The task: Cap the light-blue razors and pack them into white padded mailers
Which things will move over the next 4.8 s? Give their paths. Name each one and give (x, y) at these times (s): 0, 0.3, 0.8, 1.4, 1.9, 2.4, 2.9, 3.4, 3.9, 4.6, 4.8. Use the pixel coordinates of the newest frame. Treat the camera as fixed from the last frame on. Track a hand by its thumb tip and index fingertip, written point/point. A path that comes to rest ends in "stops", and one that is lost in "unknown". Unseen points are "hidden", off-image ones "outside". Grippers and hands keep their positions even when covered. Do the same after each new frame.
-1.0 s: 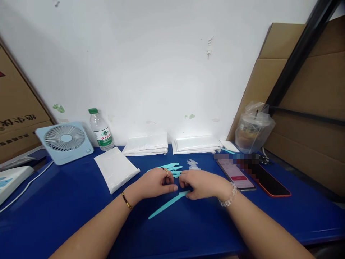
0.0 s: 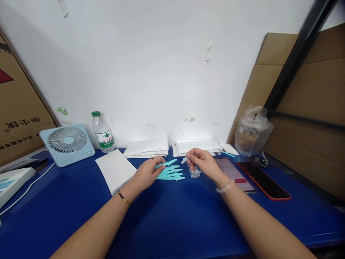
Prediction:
light-blue razor: (164, 165) (165, 167) (167, 176) (174, 194) stops
light-blue razor: hidden hidden hidden hidden (171, 178) (172, 178) (173, 179) (172, 179) (174, 182) (173, 186) (173, 186)
clear razor cap: (184, 160) (180, 163) (183, 181) (187, 201) stops
clear razor cap: hidden hidden hidden (193, 177) (190, 179) (189, 180) (188, 184) (185, 179) (182, 182) (185, 184) (185, 184)
left hand: (165, 166)/(165, 168) (165, 168)/(166, 170) (168, 182)/(166, 176) (172, 183)/(171, 182) (169, 181)/(170, 178) (169, 177)/(165, 182) (168, 177)/(165, 181) (166, 177)/(165, 181) (169, 181)/(169, 185) (164, 176)/(163, 176) (163, 176)/(163, 179)
right hand: (187, 154)/(188, 158) (183, 158)/(183, 162) (193, 173)/(192, 173) (198, 179)/(194, 177) (197, 178)/(194, 181) (196, 179)/(194, 182) (193, 186)/(192, 183) (188, 180)/(190, 180) (185, 185)/(187, 185) (196, 175)/(195, 175) (195, 177)/(194, 176)

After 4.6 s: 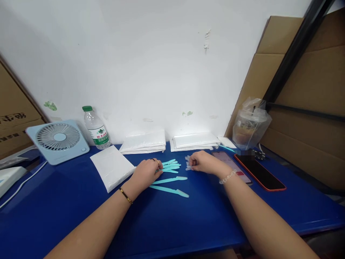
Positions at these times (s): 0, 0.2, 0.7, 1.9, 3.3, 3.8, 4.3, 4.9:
light-blue razor: hidden (168, 171) (169, 175) (171, 183) stops
left hand: (162, 171)/(161, 172) (161, 172)/(160, 175) (163, 175)/(162, 179) (162, 172)/(159, 175) (164, 170)/(163, 171) (165, 171)/(164, 171) (163, 171)/(161, 172) (165, 171)/(165, 170)
right hand: (193, 169)/(192, 169) (192, 172)/(192, 170) (188, 175)/(189, 175) (187, 171)/(186, 173) (188, 170)/(186, 169) (190, 167)/(186, 168) (189, 168)/(186, 169) (184, 169)/(182, 169)

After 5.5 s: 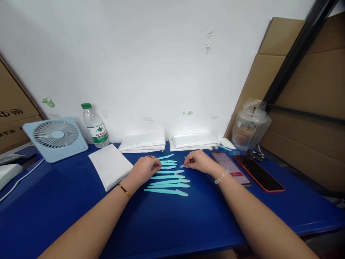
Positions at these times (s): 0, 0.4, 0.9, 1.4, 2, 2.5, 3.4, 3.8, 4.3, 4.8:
left hand: (159, 167)/(160, 170) (167, 171)/(166, 173) (162, 167)/(163, 167) (166, 170)/(167, 167) (165, 171)/(167, 167) (167, 171)/(166, 159) (172, 177)/(170, 165) (169, 175)/(168, 164) (173, 177)/(173, 166) (168, 172)/(165, 158)
right hand: (187, 166)/(184, 166) (180, 170)/(178, 171) (191, 162)/(190, 162) (186, 165)/(184, 167) (186, 167)/(184, 167) (193, 154)/(190, 153) (181, 163)/(181, 163) (186, 163)/(186, 165) (179, 165)/(179, 166) (193, 158)/(192, 157)

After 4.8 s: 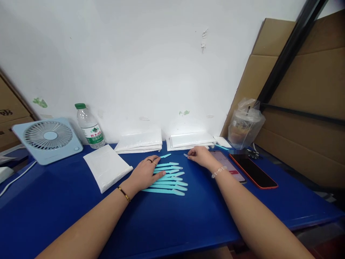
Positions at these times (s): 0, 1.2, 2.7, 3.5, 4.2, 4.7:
white padded mailer: (107, 167) (107, 167) (124, 174) (121, 177) (116, 175) (116, 177)
bunch of light-blue razors: hidden hidden (166, 158) (169, 167) (166, 158) (165, 163)
left hand: (164, 171)/(162, 158) (167, 186)/(166, 161) (147, 191)/(155, 162) (144, 185)/(147, 166) (144, 176)/(150, 157) (144, 186)/(155, 156)
right hand: (190, 157)/(188, 156) (175, 161)/(174, 160) (180, 166)/(178, 164) (186, 165)/(179, 163) (184, 152)/(177, 151) (183, 157)/(176, 156)

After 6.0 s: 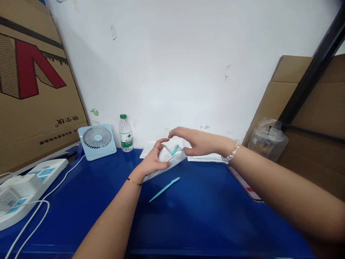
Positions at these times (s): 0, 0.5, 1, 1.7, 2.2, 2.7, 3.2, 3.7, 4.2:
white padded mailer: (161, 163) (160, 163) (151, 175) (153, 176) (161, 167) (217, 166) (200, 201) (200, 206) (201, 205)
light-blue razor: (164, 189) (164, 189) (185, 172) (186, 171) hidden hidden hidden hidden hidden
left hand: (171, 164)/(169, 141) (168, 163)/(167, 141) (170, 179)/(177, 156) (177, 171)/(175, 159) (175, 148)/(174, 150) (201, 130)/(197, 133) (182, 162)/(184, 161) (185, 172)/(185, 167) (188, 166)/(184, 168)
right hand: (183, 150)/(168, 139) (186, 165)/(183, 164) (198, 176)/(196, 176) (183, 172)/(181, 172) (189, 162)/(190, 153) (236, 124)/(228, 123) (201, 160)/(198, 161) (197, 173)/(196, 170) (193, 165)/(192, 163)

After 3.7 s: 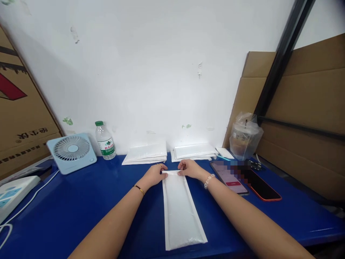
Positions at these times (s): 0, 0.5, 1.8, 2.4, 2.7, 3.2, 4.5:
white padded mailer: (181, 209) (180, 208) (149, 151) stops
white padded mailer: (194, 150) (194, 150) (193, 151) (188, 151) (154, 168) (144, 161) (99, 191)
bunch of light-blue razors: hidden hidden hidden hidden hidden (170, 179) (163, 197)
left hand: (167, 175)/(168, 170) (167, 169)/(165, 172) (141, 157)/(148, 158) (164, 160)/(162, 158) (149, 156)/(148, 155) (134, 145)/(135, 141) (151, 176)/(150, 167)
right hand: (179, 175)/(179, 171) (173, 168)/(173, 165) (195, 158)/(187, 146) (197, 153)/(194, 148) (169, 193)/(166, 166) (169, 192)/(169, 165) (184, 177)/(182, 177)

